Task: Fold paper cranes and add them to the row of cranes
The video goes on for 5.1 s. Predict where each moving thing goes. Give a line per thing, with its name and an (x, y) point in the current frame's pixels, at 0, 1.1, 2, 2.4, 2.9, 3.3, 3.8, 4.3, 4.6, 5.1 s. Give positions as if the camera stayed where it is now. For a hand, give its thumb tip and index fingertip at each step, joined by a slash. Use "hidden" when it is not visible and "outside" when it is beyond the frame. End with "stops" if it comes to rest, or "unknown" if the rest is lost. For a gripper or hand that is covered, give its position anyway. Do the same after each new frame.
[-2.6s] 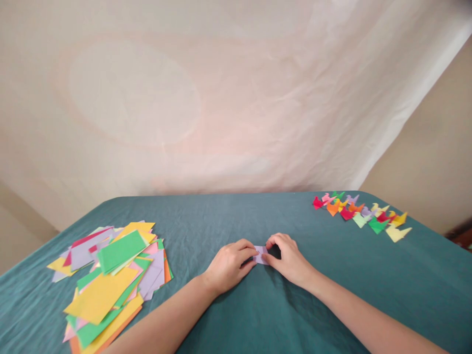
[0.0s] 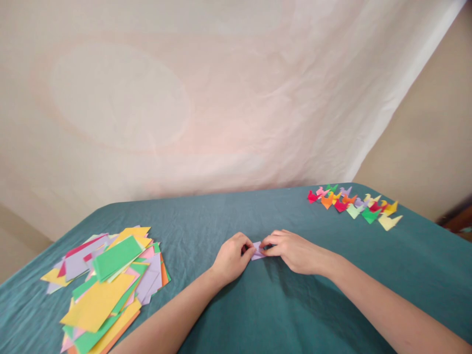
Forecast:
left hand: (253, 248)/(253, 252) (253, 248)/(253, 252) (267, 284)/(263, 250) unknown
right hand: (277, 254)/(261, 259) (284, 262)/(258, 257) (282, 263)/(259, 257) (283, 263)/(259, 257) (286, 259)/(263, 251) (287, 264)/(262, 259) (286, 264)/(261, 257) (283, 264)/(261, 259) (280, 263)/(261, 258) (279, 262)/(259, 258)

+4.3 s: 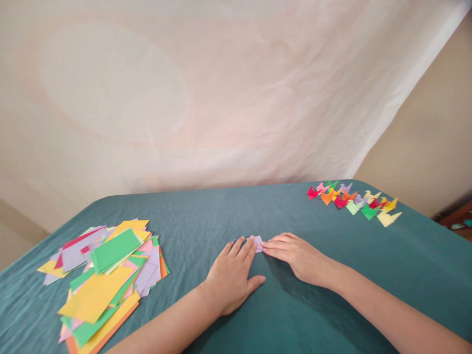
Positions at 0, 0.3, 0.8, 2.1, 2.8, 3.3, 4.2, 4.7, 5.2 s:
left hand: (266, 278)/(261, 244) (267, 277)/(261, 244) (268, 278)/(263, 248) (264, 277)/(258, 247) (262, 271)/(261, 245) (257, 261)/(259, 251) (258, 263)/(259, 243) (255, 256)/(258, 244) (255, 253)/(257, 247)
right hand: (283, 258)/(260, 253) (280, 257)/(260, 252) (278, 256)/(259, 253) (276, 255)/(260, 254) (271, 256)/(260, 255) (270, 254)/(256, 251) (271, 257)/(255, 252) (271, 256)/(258, 255) (281, 245)/(263, 246)

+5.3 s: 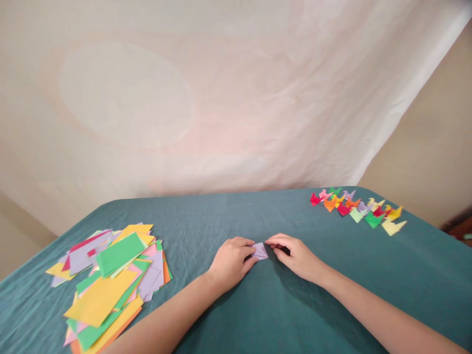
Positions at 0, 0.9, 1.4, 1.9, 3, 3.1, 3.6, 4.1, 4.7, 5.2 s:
left hand: (257, 258)/(260, 253) (262, 248)/(258, 247) (261, 241)/(256, 233) (261, 241)/(257, 234) (259, 249)/(264, 249) (259, 250)/(264, 252) (260, 256)/(268, 253) (260, 256)/(268, 254) (258, 267)/(267, 254) (261, 266)/(266, 256)
right hand: (278, 249)/(265, 246) (260, 242)/(258, 238) (262, 242)/(262, 243) (263, 240)/(264, 244) (270, 243)/(272, 245) (270, 243)/(271, 241) (269, 244)/(270, 247) stops

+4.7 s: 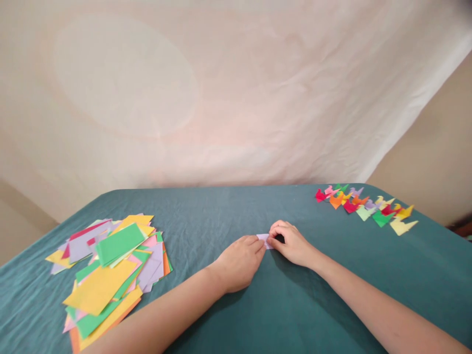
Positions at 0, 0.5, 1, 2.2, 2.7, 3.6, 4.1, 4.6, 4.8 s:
right hand: (269, 239)/(271, 242) (270, 238)/(271, 242) (269, 238)/(271, 242) (269, 237)/(270, 241) (269, 238)/(268, 230) (272, 238)/(273, 218) stops

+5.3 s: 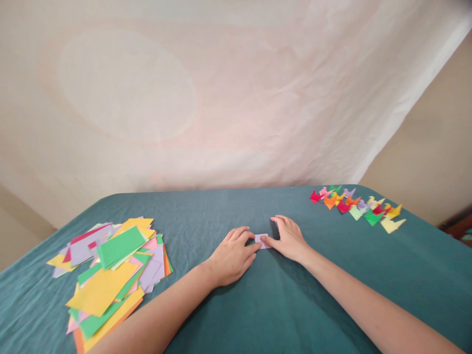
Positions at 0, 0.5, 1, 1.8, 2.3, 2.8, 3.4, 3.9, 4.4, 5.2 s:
left hand: (256, 255)/(264, 246) (258, 260)/(261, 250) (251, 251)/(255, 254) (250, 257)/(263, 250) (252, 260)/(265, 250) (254, 259)/(266, 248) (254, 257)/(265, 251) (253, 252)/(260, 240) (253, 249)/(254, 234) (248, 245)/(252, 244)
right hand: (264, 236)/(271, 219) (265, 237)/(272, 219) (265, 236)/(272, 219) (268, 232)/(272, 221) (265, 233)/(272, 219) (265, 236)/(265, 231) (265, 241)/(265, 235) (266, 243)/(268, 237) (263, 240)/(263, 239) (265, 241)/(260, 245)

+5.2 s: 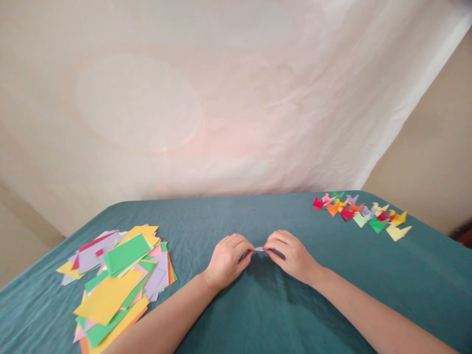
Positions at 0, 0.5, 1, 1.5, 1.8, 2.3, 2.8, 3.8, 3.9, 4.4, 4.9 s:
left hand: (251, 252)/(256, 251) (254, 256)/(257, 251) (256, 259)/(263, 259) (255, 260)/(262, 260) (255, 259)/(261, 257) (253, 259)/(259, 253) (256, 263)/(263, 257) stops

